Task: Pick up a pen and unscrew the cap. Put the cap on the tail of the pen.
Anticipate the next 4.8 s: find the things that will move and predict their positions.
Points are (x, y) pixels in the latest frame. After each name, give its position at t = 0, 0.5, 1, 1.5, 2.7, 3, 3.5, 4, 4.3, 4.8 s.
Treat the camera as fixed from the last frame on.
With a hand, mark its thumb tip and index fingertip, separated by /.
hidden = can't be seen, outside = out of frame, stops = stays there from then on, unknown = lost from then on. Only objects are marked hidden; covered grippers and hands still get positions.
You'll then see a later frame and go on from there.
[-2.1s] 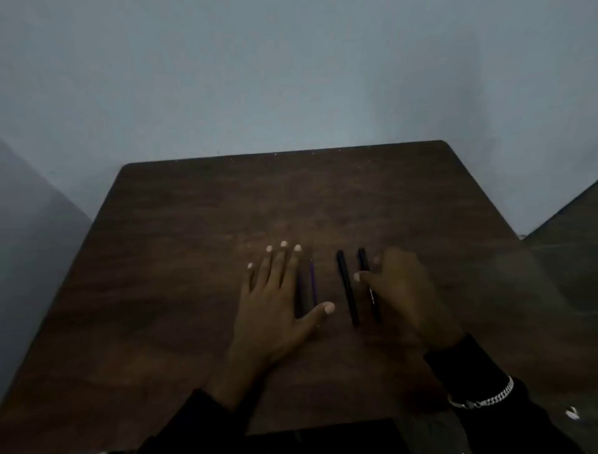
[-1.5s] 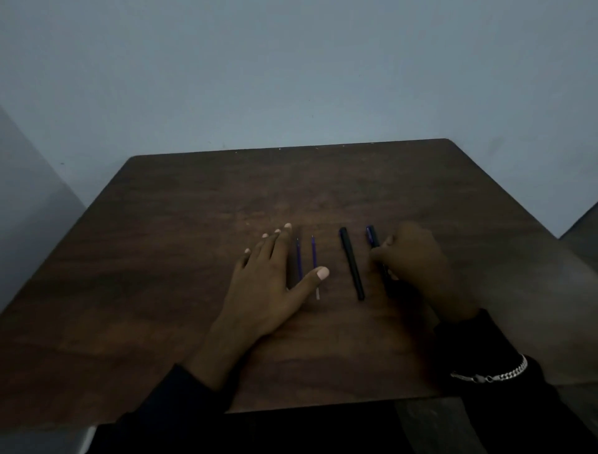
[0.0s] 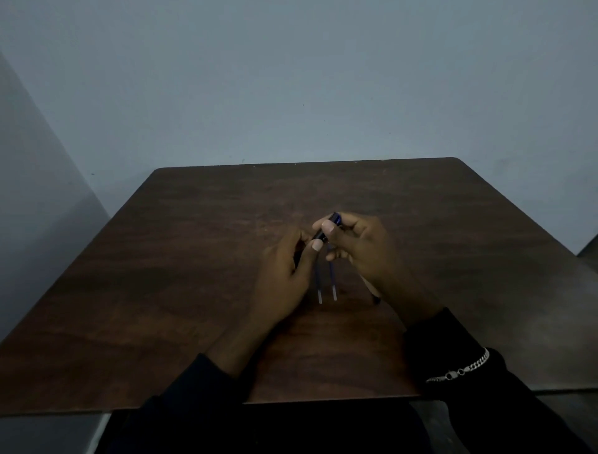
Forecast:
black pen barrel: (303, 252) (302, 253) (301, 255) (299, 251) (297, 252) (301, 252) (315, 264) stops
black and blue pen cap: (331, 224) (333, 225) (373, 200) (400, 243) (398, 260) stops
blue-tipped pen grip section: hidden hidden (320, 232) (319, 228) (318, 230) (322, 234) (335, 252) (338, 252) (343, 247) (346, 249)
left hand: (315, 238)/(317, 249) (317, 239)/(328, 243) (310, 239)/(309, 267) (304, 241)/(322, 254) (304, 243)/(312, 267) (307, 245)/(311, 268) (323, 260)/(333, 246) (323, 259)/(323, 269) (324, 256)/(325, 268) (327, 257)/(329, 267)
right hand: (324, 224)/(315, 226) (324, 226)/(314, 227) (372, 195)/(360, 194) (394, 246)/(401, 252) (401, 250)/(402, 257) (404, 222)/(408, 237) (336, 239)/(346, 258) (340, 245)/(341, 251) (340, 254)/(332, 236) (343, 259)/(335, 245)

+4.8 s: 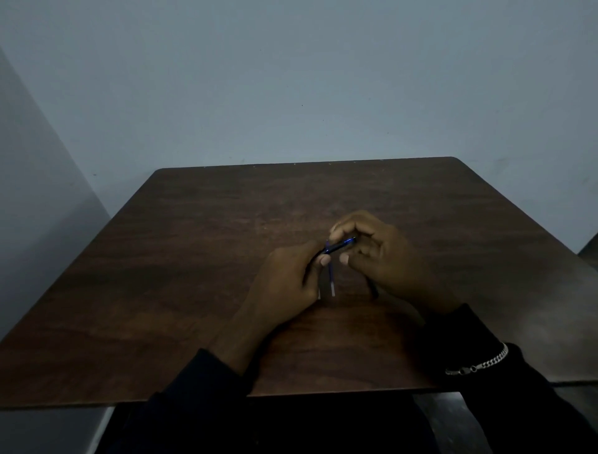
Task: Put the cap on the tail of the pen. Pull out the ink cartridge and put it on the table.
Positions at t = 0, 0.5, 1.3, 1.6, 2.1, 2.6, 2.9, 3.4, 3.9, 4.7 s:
blue-tipped pen grip section: (343, 244) (344, 243) (346, 244) (344, 245) (345, 244) (347, 243) (348, 243) (363, 225) (411, 217) (409, 256)
left hand: (325, 253)/(327, 263) (324, 255)/(328, 262) (326, 256)/(328, 262) (325, 256)/(327, 261) (325, 256)/(327, 262) (328, 254)/(334, 250) (328, 253)/(337, 247) (317, 246)/(316, 264) (315, 243)/(309, 263) (314, 243)/(309, 263)
right hand: (340, 255)/(332, 241) (337, 248)/(333, 232) (340, 246)/(339, 246) (336, 242)/(337, 235) (338, 242)/(337, 241) (343, 244)/(339, 241) (339, 243)/(338, 244) (361, 221)/(356, 211) (405, 212)/(414, 203) (403, 246)/(404, 243)

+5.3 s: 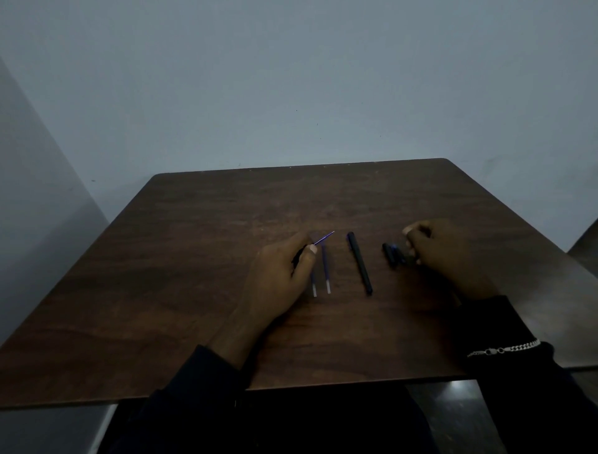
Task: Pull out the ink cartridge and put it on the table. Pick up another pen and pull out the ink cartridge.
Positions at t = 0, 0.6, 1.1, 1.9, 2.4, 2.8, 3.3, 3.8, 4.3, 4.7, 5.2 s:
black pen barrel: (299, 255) (291, 250) (296, 252) (213, 247) (220, 251) (223, 250) (231, 248) (262, 259) (266, 265) (269, 263) (283, 260)
blue ink cartridge: (320, 241) (309, 232) (314, 236) (251, 258) (250, 260) (251, 258) (254, 254) stops
blue ink cartridge: (326, 268) (326, 268) (326, 268) (326, 268) (326, 268) (326, 268) (326, 268) (326, 268) (324, 272) (328, 240) (328, 217)
left hand: (309, 241)/(305, 262) (301, 237)/(310, 246) (307, 240)/(317, 243) (224, 233)/(227, 253) (232, 236)/(236, 254) (234, 241)/(240, 253) (230, 248)/(241, 264) (261, 259)/(267, 275) (268, 262)/(272, 278) (269, 262)/(279, 275) (291, 256)/(304, 259)
right hand: (410, 228)/(404, 237) (319, 235)/(318, 232) (319, 231)/(317, 237) (257, 232)/(260, 238) (259, 237)/(262, 238) (256, 233)/(257, 238) (283, 211)/(290, 218) (323, 254)/(328, 248) (318, 255)/(320, 253) (324, 226)/(332, 236) (332, 211)/(326, 206)

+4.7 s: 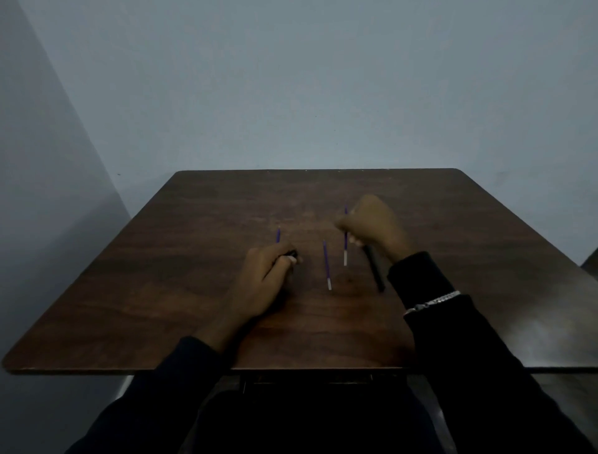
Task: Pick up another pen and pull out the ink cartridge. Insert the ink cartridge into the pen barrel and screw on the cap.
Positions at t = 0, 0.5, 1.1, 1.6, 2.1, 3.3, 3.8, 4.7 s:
black pen barrel: (289, 255) (302, 253) (303, 256) (303, 256) (301, 259) (337, 256) (339, 259) (333, 258)
blue-tipped pen grip section: (413, 256) (413, 256) (413, 256) (413, 256) (413, 256) (413, 256) (416, 255) (378, 211)
blue ink cartridge: (346, 236) (351, 210) (337, 225) (321, 242) (322, 246) (385, 248) (385, 250) (373, 247)
left hand: (290, 254)/(298, 267) (310, 250)/(321, 253) (311, 253)/(320, 258) (311, 253)/(318, 264) (311, 253)/(318, 262) (343, 253)/(353, 256) (345, 256)/(355, 259) (341, 251)/(350, 256)
right hand: (341, 225)/(348, 234) (350, 209)/(345, 204) (336, 225)/(332, 219) (332, 232)/(330, 224) (333, 236)/(333, 234) (422, 250)/(423, 253) (417, 255)/(421, 258) (375, 213)/(370, 212)

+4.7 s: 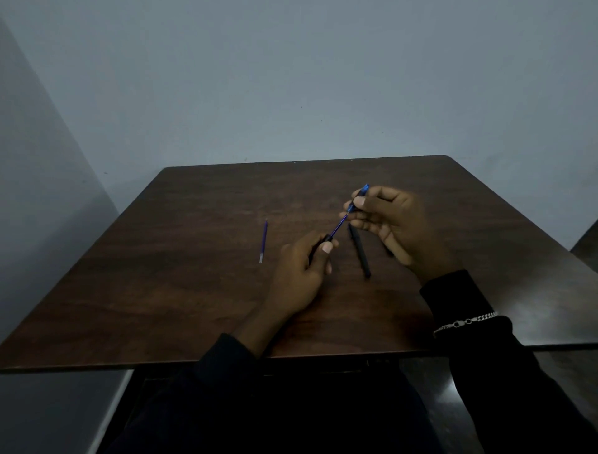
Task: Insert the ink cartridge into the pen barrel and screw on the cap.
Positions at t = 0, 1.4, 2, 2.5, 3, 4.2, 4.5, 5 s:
blue-tipped pen grip section: (359, 198) (340, 226) (341, 230) (341, 233) (342, 231) stops
right hand: (357, 199)/(353, 199) (337, 228)/(333, 219) (335, 235)/(333, 225) (339, 207)/(344, 237) (336, 226)/(338, 233) (339, 223)/(344, 237) (335, 229)/(334, 221) (337, 224)/(336, 230)

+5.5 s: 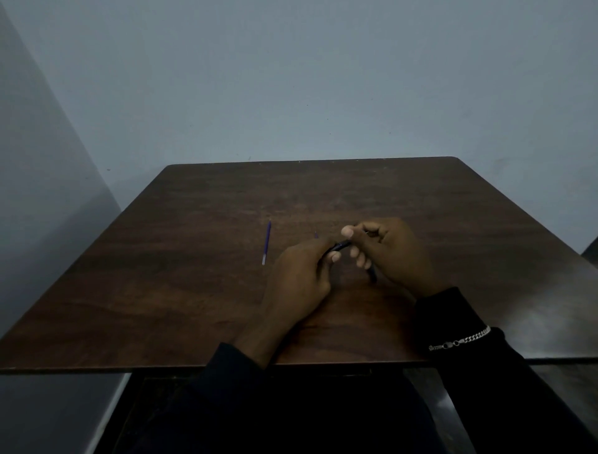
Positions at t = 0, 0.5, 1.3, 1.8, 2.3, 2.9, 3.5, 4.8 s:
black pen barrel: (324, 255) (324, 255) (323, 248) (323, 248) (321, 247) (321, 247) (317, 250) (398, 261)
black and blue pen cap: hidden hidden (395, 247) (399, 234) (378, 204) (353, 220) (342, 229) (395, 227)
blue-tipped pen grip section: (350, 241) (352, 240) (347, 230) (347, 230) (345, 229) hidden hidden hidden
left hand: (333, 251)/(338, 249) (330, 251)/(332, 257) (329, 242)/(324, 258) (329, 243)/(326, 257) (328, 242)/(324, 255) (326, 243)/(326, 253) (321, 246)/(327, 246) (396, 244)/(388, 244)
right hand: (341, 227)/(344, 243) (341, 242)/(342, 243) (397, 228)/(408, 241) (396, 240)/(403, 245) (378, 204)/(381, 190) (356, 217)/(358, 207) (348, 225)/(349, 219) (405, 240)/(406, 247)

